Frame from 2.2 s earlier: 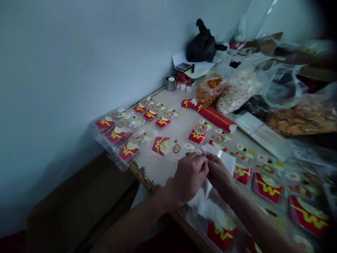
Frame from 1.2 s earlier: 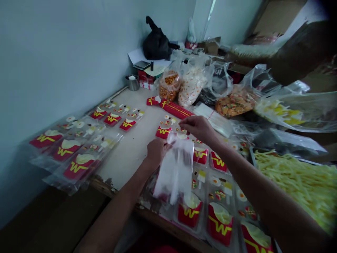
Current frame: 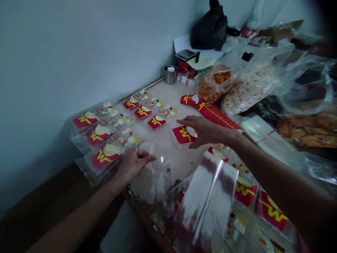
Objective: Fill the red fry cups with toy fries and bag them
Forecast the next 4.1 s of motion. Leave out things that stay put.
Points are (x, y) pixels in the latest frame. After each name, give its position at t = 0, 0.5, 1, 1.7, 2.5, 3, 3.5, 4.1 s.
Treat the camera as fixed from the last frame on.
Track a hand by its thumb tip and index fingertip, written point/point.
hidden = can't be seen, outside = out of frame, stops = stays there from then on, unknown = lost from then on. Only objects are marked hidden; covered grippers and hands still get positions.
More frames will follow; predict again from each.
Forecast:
clear tray with red fry cup: (193, 134) (206, 144) (217, 153) (214, 158) (206, 190) (218, 182) (237, 195) (209, 192)
clear plastic bag: (152, 179) (154, 195) (162, 197) (154, 199) (149, 200) (155, 221) (156, 222) (145, 217)
left hand: (156, 157)/(150, 161) (166, 166)/(156, 166) (175, 172)/(165, 170) (172, 171)/(164, 168) (170, 175)/(168, 161) (172, 188)/(167, 184) (169, 193)/(159, 185) (173, 185)/(167, 179)
right hand: (189, 146)/(176, 122) (200, 158)/(190, 123) (206, 163)/(201, 128) (205, 165)/(200, 135) (201, 198)/(183, 168) (200, 191)/(202, 154) (214, 198)/(216, 155) (199, 200)/(193, 164)

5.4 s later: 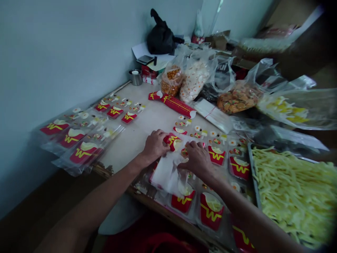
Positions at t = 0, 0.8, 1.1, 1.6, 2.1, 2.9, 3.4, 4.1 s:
clear tray with red fry cup: (179, 146) (175, 144) (168, 141) (114, 140) (92, 146) stops
clear tray with red fry cup: (133, 114) (133, 114) (133, 114) (133, 114) (133, 114) (132, 114) (143, 117) (179, 127)
clear plastic bag: (166, 149) (173, 145) (168, 141) (114, 140) (92, 146) stops
clear plastic bag: hidden hidden hidden hidden (175, 160) (138, 153) (146, 160) (135, 157)
left hand: (167, 144)/(169, 135) (174, 142)/(174, 143) (181, 147)/(183, 150) (117, 152)/(122, 126) (158, 140)/(154, 137) (134, 134)/(131, 140) (147, 140)/(144, 142) (143, 138)/(141, 143)
right hand: (180, 165)/(187, 149) (182, 152)/(192, 134) (183, 149)/(185, 154) (141, 129)/(140, 132) (183, 115)/(182, 115) (140, 117)/(125, 108) (143, 122)/(140, 109) (175, 136)/(169, 113)

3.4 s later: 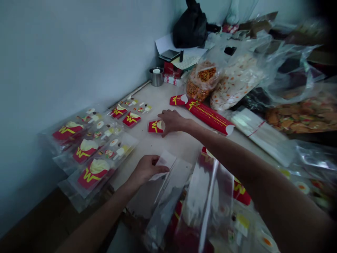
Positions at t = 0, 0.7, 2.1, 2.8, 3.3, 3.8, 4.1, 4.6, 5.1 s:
clear tray with red fry cup: (162, 126) (219, 158) (217, 162) (211, 167) (208, 170) (203, 176) (202, 175) (216, 200) (206, 193)
clear plastic bag: (166, 197) (155, 206) (161, 227) (170, 216) (158, 210) (152, 204) (151, 206) (179, 194) (182, 187)
left hand: (169, 166)/(163, 165) (167, 174)/(162, 174) (179, 180)/(168, 176) (182, 195)/(175, 179) (181, 190)/(176, 174) (175, 185)/(173, 177) (180, 185)/(186, 171) (210, 180)/(225, 162) (187, 186)/(194, 167)
right hand: (163, 135)/(159, 117) (217, 177)/(209, 138) (209, 175)/(211, 140) (202, 179)/(202, 145) (202, 180)/(196, 148) (203, 191)/(186, 161) (203, 187)/(185, 161) (206, 215)/(210, 180) (195, 206)/(211, 180)

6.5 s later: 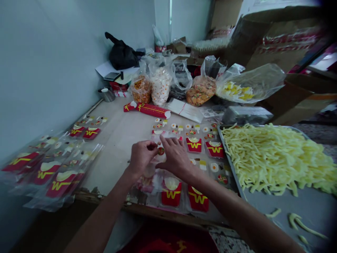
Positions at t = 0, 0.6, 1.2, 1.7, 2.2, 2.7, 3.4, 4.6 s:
clear tray with red fry cup: (158, 150) (149, 147) (47, 170) (41, 171) stops
clear tray with red fry cup: (95, 129) (95, 129) (95, 129) (95, 129) (95, 129) (98, 130) (112, 128) (157, 119)
clear plastic bag: (156, 150) (149, 147) (47, 170) (41, 171) stops
clear plastic bag: hidden hidden hidden (155, 156) (125, 166) (117, 162) (121, 164) (139, 171)
left hand: (158, 147)/(158, 148) (167, 155)/(169, 154) (57, 169)/(46, 159) (155, 141)/(149, 143) (117, 144)/(121, 147) (110, 150)/(115, 155) (114, 145)/(117, 152) (140, 144)/(133, 147)
right hand: (159, 164)/(164, 138) (163, 154)/(166, 158) (93, 131)/(97, 129) (158, 129)/(159, 129) (108, 141)/(112, 144) (106, 135)/(91, 132) (112, 135)/(105, 125) (156, 130)/(144, 110)

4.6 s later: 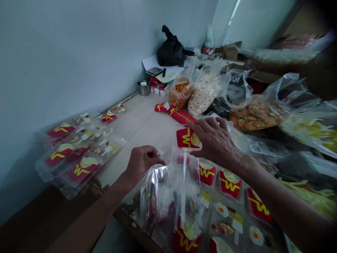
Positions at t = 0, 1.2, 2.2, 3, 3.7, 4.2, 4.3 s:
clear tray with red fry cup: (197, 139) (185, 162) (183, 161) (92, 153) (87, 157) stops
clear plastic bag: (157, 193) (152, 164) (183, 161) (93, 153) (87, 157) stops
clear plastic bag: hidden hidden hidden hidden (177, 180) (145, 162) (147, 163)
left hand: (167, 161)/(158, 160) (173, 149)/(177, 141) (177, 156)/(178, 156) (95, 167)/(90, 148) (169, 155)/(164, 160) (137, 167)/(135, 163) (137, 166)/(140, 159)
right hand: (190, 150)/(186, 123) (170, 172)/(181, 146) (202, 174)/(197, 172) (106, 137)/(113, 138) (179, 132)/(178, 132) (119, 118)/(106, 112) (121, 120)/(112, 113)

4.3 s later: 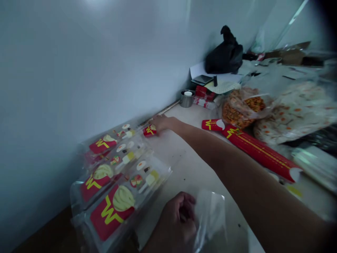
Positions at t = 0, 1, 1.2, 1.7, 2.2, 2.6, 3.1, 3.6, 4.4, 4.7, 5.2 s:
clear tray with red fry cup: (155, 129) outside outside outside outside outside outside outside outside outside outside
clear plastic bag: (210, 225) outside outside outside outside outside outside outside outside outside outside
left hand: (192, 226)/(194, 209) (257, 235)/(231, 224) (252, 230)/(233, 222) (270, 239)/(247, 222) (274, 234)/(242, 202) (269, 233)/(245, 202) (292, 252)/(273, 224) (288, 251)/(281, 222) outside/(285, 248) outside (291, 243)/(284, 236)
right hand: (159, 135)/(150, 125) outside outside outside outside/(335, 214) outside/(304, 223) outside/(294, 227) outside outside outside outside

